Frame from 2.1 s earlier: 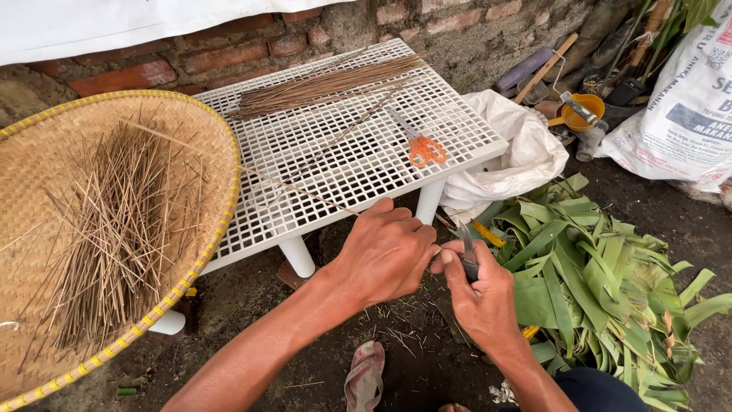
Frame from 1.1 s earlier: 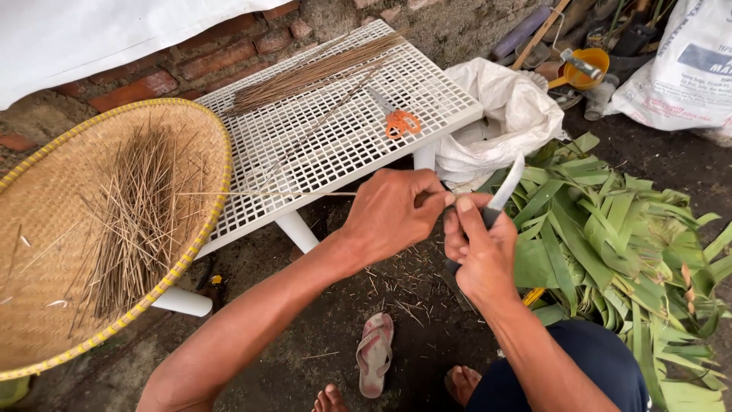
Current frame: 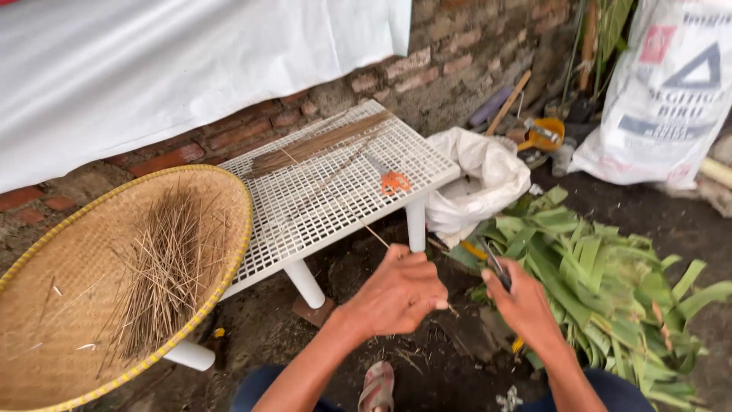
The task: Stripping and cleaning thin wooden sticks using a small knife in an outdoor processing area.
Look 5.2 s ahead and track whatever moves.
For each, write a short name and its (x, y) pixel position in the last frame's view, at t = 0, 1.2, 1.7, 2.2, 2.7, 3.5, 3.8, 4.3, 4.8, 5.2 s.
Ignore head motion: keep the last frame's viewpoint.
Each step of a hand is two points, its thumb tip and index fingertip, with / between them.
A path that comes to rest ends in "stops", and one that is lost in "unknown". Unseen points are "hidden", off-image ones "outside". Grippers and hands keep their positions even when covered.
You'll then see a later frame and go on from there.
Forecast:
small knife with black handle: (499, 268) (489, 319) (447, 335) (426, 356) (440, 329) (478, 305) (466, 268) (444, 270) (455, 286) (453, 288)
long thin wooden stick: (372, 232) (307, 301) (308, 301) (322, 297) (347, 283) (354, 268) (337, 249) (348, 246) (373, 239) (379, 243)
left hand: (442, 296)/(435, 306) (376, 323)/(372, 325) (374, 338)/(374, 339) (387, 334)/(386, 340) (401, 326)/(398, 339) (425, 332)/(416, 345) (393, 293)/(393, 303) (406, 275)/(408, 284) (434, 275)/(431, 278) (434, 276)/(436, 280)
right hand: (487, 277)/(492, 265) (491, 338)/(480, 336) (443, 343)/(429, 334) (406, 356)/(405, 342) (424, 340)/(417, 346) (467, 322)/(459, 326) (458, 272)/(465, 267) (445, 284)/(437, 273) (455, 299)/(451, 285) (451, 302)/(451, 288)

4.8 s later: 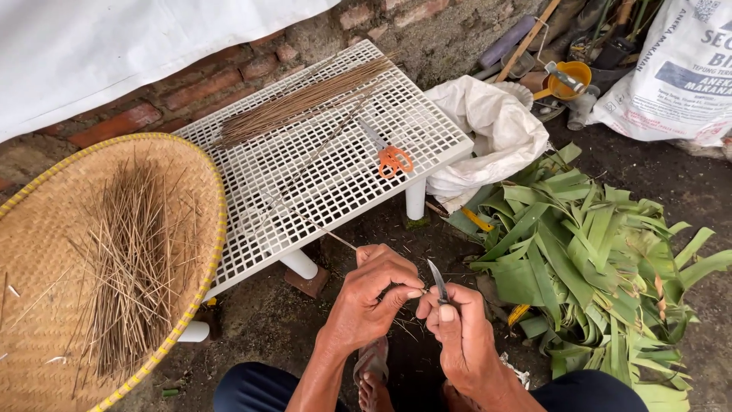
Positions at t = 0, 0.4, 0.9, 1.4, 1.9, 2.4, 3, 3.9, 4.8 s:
small knife with black handle: (443, 295) (439, 298) (437, 300) (436, 301) (437, 303) (436, 305) (434, 304) (433, 310) (431, 309)
long thin wooden stick: (345, 243) (353, 243) stops
left hand: (420, 293)/(417, 296) (421, 292)/(423, 299) (423, 289)/(423, 303) (423, 290)/(422, 303) (423, 292)/(422, 305) (420, 293)/(420, 307) stops
right hand: (442, 313)/(437, 292) (437, 316)/(437, 296) (437, 319)/(441, 300) (435, 318)/(439, 297) (434, 318)/(440, 297) (431, 314)/(430, 311) (429, 316)/(437, 304) (430, 323)/(433, 308) (426, 315)/(432, 311)

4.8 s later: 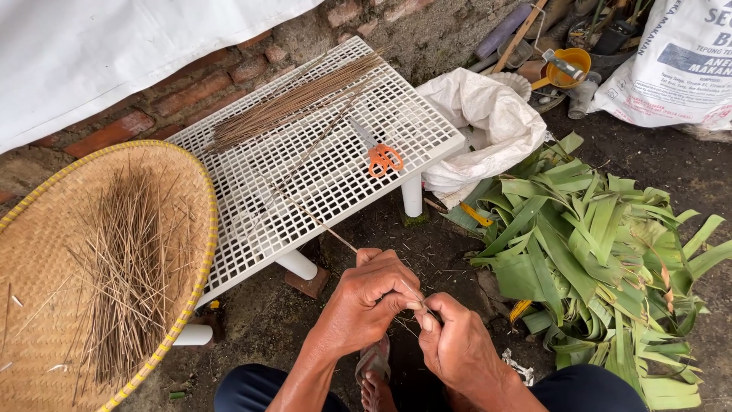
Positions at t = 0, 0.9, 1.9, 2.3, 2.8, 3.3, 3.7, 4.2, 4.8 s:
small knife with black handle: (428, 309) (434, 305) (436, 306) (436, 304) (435, 302) (435, 300) stops
left hand: (422, 298)/(416, 312) (426, 296)/(421, 308) (428, 295)/(424, 307) (429, 296)/(423, 309) (426, 292)/(423, 305) stops
right hand: (423, 315)/(429, 310) (431, 319)/(432, 302) (430, 314)/(430, 312) (428, 311)/(427, 316) (425, 309)/(429, 308) (426, 308)/(438, 295) (426, 308)/(440, 293) (428, 303)/(442, 287) (427, 303)/(440, 292)

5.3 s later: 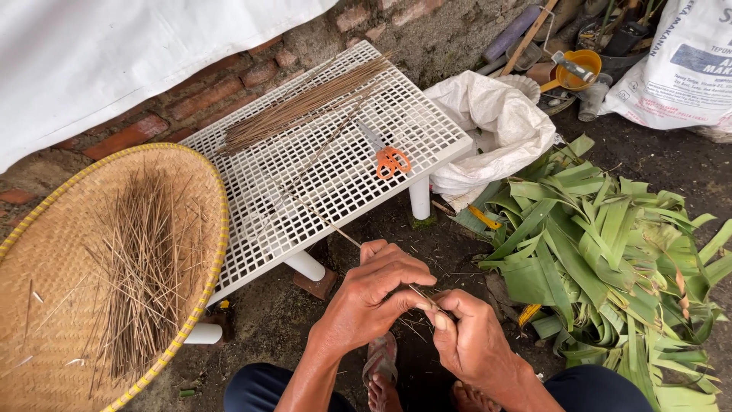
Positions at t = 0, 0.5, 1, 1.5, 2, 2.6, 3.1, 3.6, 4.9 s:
small knife with black handle: (441, 309) (443, 305) (441, 302) (437, 304) (463, 283) (467, 271) (455, 278) (446, 263) (440, 274)
long thin wooden stick: (360, 245) (367, 249) (357, 251) (362, 250) (317, 241) (286, 253) (269, 242) (300, 239) (286, 263)
left hand: (426, 298)/(428, 299) (433, 299)/(429, 307) (418, 292)/(421, 294) (421, 296)/(422, 306) (398, 274)/(408, 270) (404, 270)/(408, 271) (410, 283)/(412, 280) (411, 278)/(413, 275) (397, 286)/(400, 290)
right hand: (434, 314)/(434, 317) (434, 309)/(434, 303) (434, 309)/(438, 284) (428, 311)/(432, 312) (450, 296)/(456, 267) (441, 277)/(435, 274) (424, 285)/(424, 283) (425, 278)/(426, 274) (416, 288)/(410, 276)

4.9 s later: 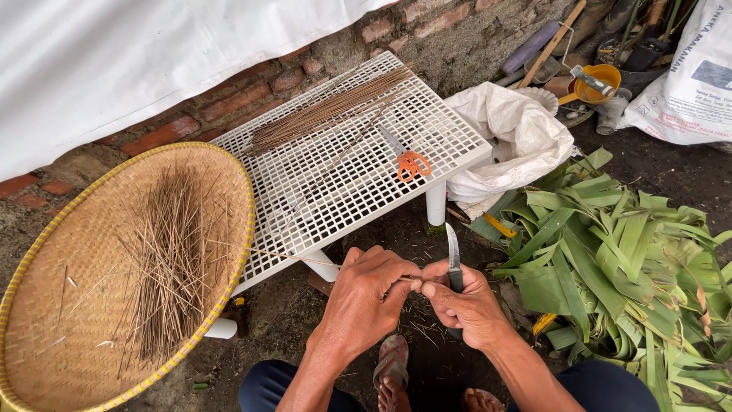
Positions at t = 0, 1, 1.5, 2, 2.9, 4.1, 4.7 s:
small knife with black handle: (455, 276) (456, 276) (451, 270) (440, 265) (460, 295) (456, 304) (455, 300)
long thin wooden stick: (309, 259) (269, 260) (44, 347) (286, 249) (380, 237) stops
left hand: (414, 283)/(417, 288) (374, 270)/(387, 269) (216, 248)/(200, 235) (360, 271)/(363, 275) (440, 290)/(445, 294) (431, 290)/(436, 300) (428, 287)/(438, 298)
right hand: (431, 288)/(426, 277) (432, 281)/(423, 276) (433, 270)/(418, 265) (439, 280)/(422, 268) (457, 312)/(463, 290) (455, 313)/(448, 301) (449, 310)/(450, 304)

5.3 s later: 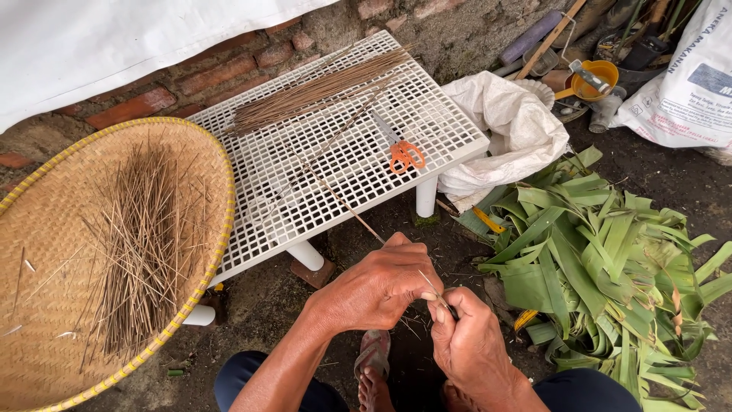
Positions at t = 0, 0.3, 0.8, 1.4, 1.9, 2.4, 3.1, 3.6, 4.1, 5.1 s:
small knife with black handle: (443, 300) (446, 296) (449, 301) (452, 298) (447, 298) (446, 297) (443, 292) (429, 294) (436, 294) (436, 290)
long thin wooden stick: (374, 233) (377, 234) (375, 237) (389, 247) (406, 266) (413, 272) (414, 272) (410, 284) (418, 281) (431, 283)
left hand: (420, 297)/(429, 307) (430, 296)/(435, 297) (425, 281)/(419, 287) (421, 282)/(427, 266) (416, 274)/(413, 277) (406, 271)/(414, 257) (404, 273)/(407, 272) (404, 284)/(409, 286) (410, 286)/(417, 282) (412, 279)/(414, 276)
right hand: (437, 309)/(439, 313) (440, 305)/(442, 311) (444, 313)/(442, 313) (445, 305)/(444, 307) (444, 303)/(445, 293) (441, 303)/(439, 297) (437, 300)/(450, 277) (430, 303)/(435, 275) (432, 300)/(443, 270) (428, 299)/(432, 268)

